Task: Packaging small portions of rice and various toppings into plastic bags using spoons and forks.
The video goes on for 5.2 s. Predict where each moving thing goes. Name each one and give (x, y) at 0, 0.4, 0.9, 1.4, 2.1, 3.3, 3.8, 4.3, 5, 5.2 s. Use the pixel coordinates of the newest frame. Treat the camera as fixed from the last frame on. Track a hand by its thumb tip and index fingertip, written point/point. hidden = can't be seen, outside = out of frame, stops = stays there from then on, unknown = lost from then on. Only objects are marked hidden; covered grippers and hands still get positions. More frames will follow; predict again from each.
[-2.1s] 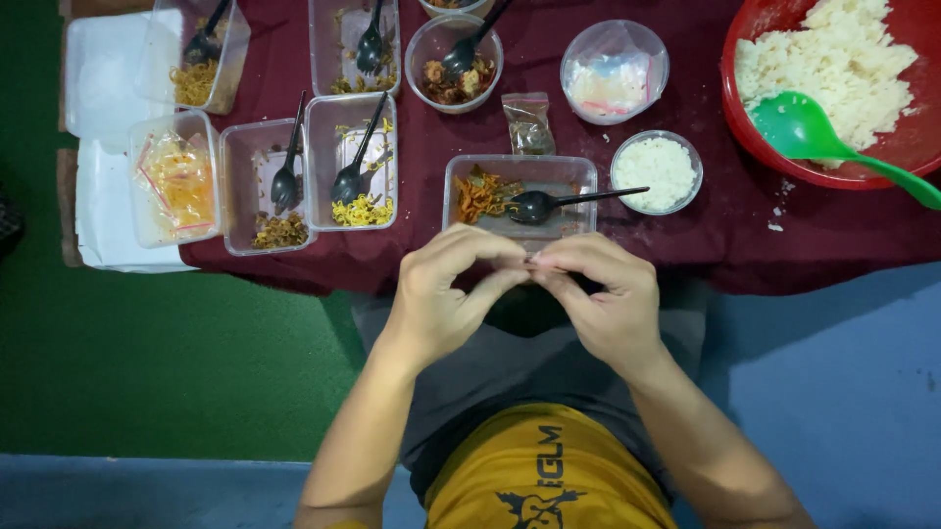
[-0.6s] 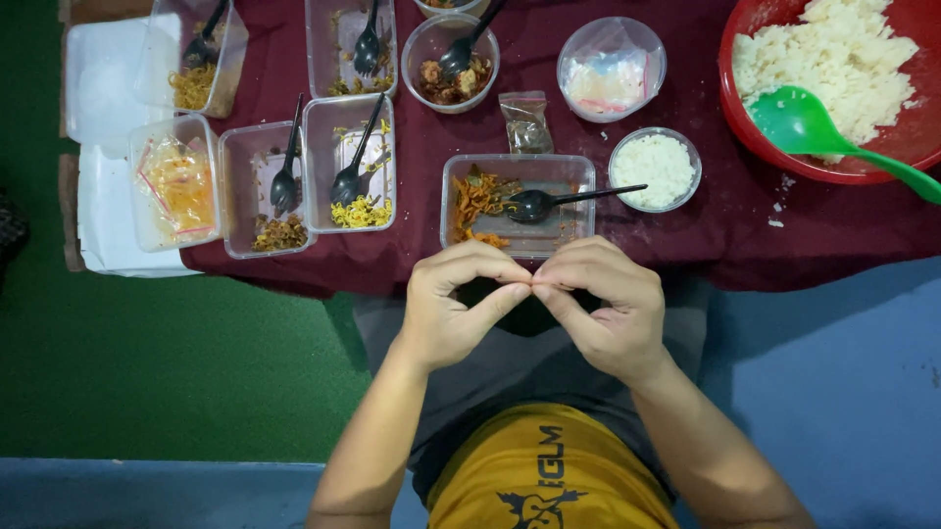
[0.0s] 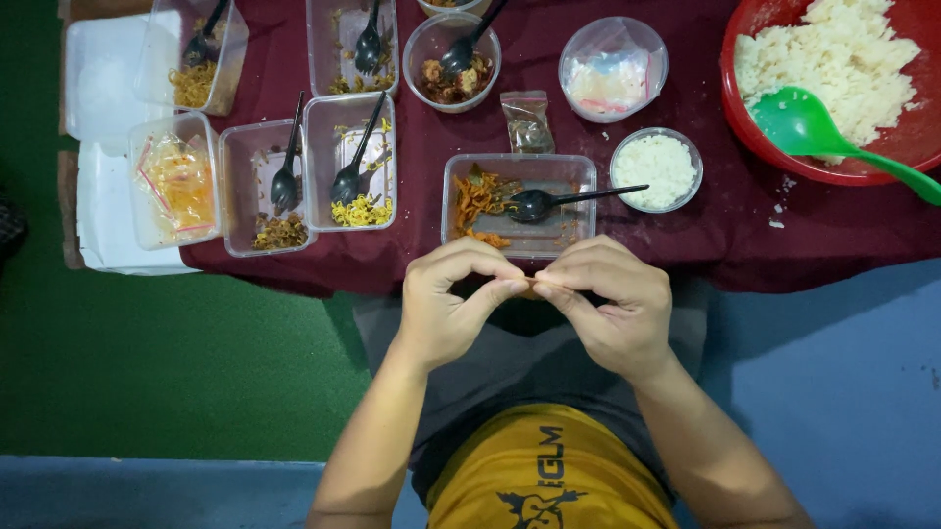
small zip bag of orange topping: (529, 285) (535, 280) (533, 272) (568, 247) (565, 248) (579, 237) (575, 224) (604, 222) (580, 226) (514, 216)
clear rectangular tub of orange shreds with black spork: (519, 203) (519, 203) (519, 203) (514, 207) (508, 219) (496, 213) (498, 212) (471, 202) (405, 180) (280, 100)
left hand: (524, 278)/(522, 278) (527, 274)/(530, 275) (518, 260)/(515, 259) (447, 209)/(430, 187) (441, 211)/(436, 206) (425, 215)/(424, 220) (432, 203)/(421, 198) (407, 224)/(409, 224) (346, 223)/(356, 230) (221, 155)/(236, 161)
right hand: (536, 275)/(538, 285) (537, 271)/(537, 281) (548, 260)/(546, 266) (589, 232)/(586, 236) (584, 228)/(585, 234) (597, 224)/(599, 226) (605, 215)/(607, 212) (657, 199)/(646, 202) (623, 202)/(618, 203) (549, 197)/(547, 199)

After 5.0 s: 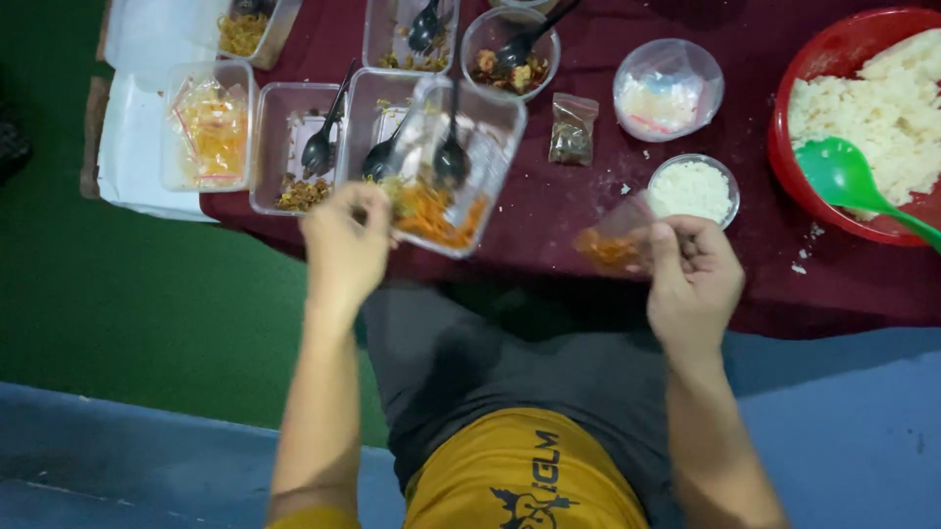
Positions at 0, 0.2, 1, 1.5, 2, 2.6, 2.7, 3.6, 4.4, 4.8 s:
small zip bag of orange topping: (616, 240) (554, 219) (527, 221) (506, 240) (478, 240) (490, 229) (497, 234) (508, 251) (491, 233) (490, 237)
clear rectangular tub of orange shreds with black spork: (448, 166) (336, 65) (309, 36) (318, 32) stops
small zip bag of dark green topping: (572, 129) (572, 129) (572, 129) (572, 129) (568, 117) (553, 230) (549, 242) (545, 260) (532, 241) (529, 247)
small round cup of rice: (691, 194) (691, 194) (691, 194) (691, 194) (691, 194) (691, 194) (691, 194) (691, 194) (658, 215) (623, 236)
left hand: (384, 199)/(392, 208) (270, 110)/(282, 119) (267, 53)/(259, 39) (529, 256)/(534, 236) (492, 258)/(499, 244) (506, 245)/(510, 230) (523, 253)/(519, 232) (549, 275)/(541, 262) (532, 249)/(529, 242) (525, 243)/(526, 244)
right hand: (664, 223)/(658, 223) (594, 206)/(591, 208) (559, 209)/(557, 209) (528, 221)/(526, 215) (543, 148)/(581, 130) (538, 251)/(548, 228) (536, 258)/(546, 233) (605, 264)/(628, 254) (616, 241)/(717, 189) (587, 269)/(681, 204)

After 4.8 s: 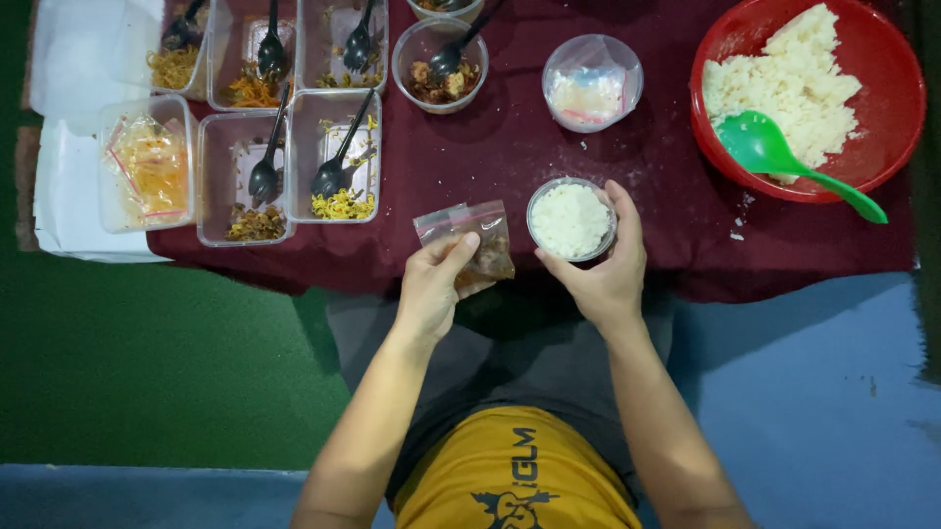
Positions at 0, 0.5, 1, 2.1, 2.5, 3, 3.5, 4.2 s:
small zip bag of orange topping: (443, 235) (433, 233) (426, 228) (429, 228) (430, 230) (430, 229) (430, 229) (450, 188)
small zip bag of dark green topping: (484, 241) (471, 228) (464, 217) (469, 220) (469, 219) (469, 220) (469, 220) (473, 185)
small round cup of rice: (570, 220) (562, 219) (558, 218) (556, 218) (555, 218) (554, 218) (554, 217) (550, 211)
left hand: (477, 237)/(478, 239) (481, 248)/(469, 233) (480, 250)/(463, 227) (485, 251)/(468, 228) (484, 249)/(467, 227) (485, 250)/(468, 227) (483, 250)/(467, 227) (485, 210)/(463, 179)
right hand: (538, 254)/(615, 182) (532, 255)/(601, 183) (530, 253)/(592, 184) (528, 256)/(597, 181) (523, 260)/(596, 180) (521, 259)/(592, 179) (522, 258)/(592, 179) (520, 250)/(588, 173)

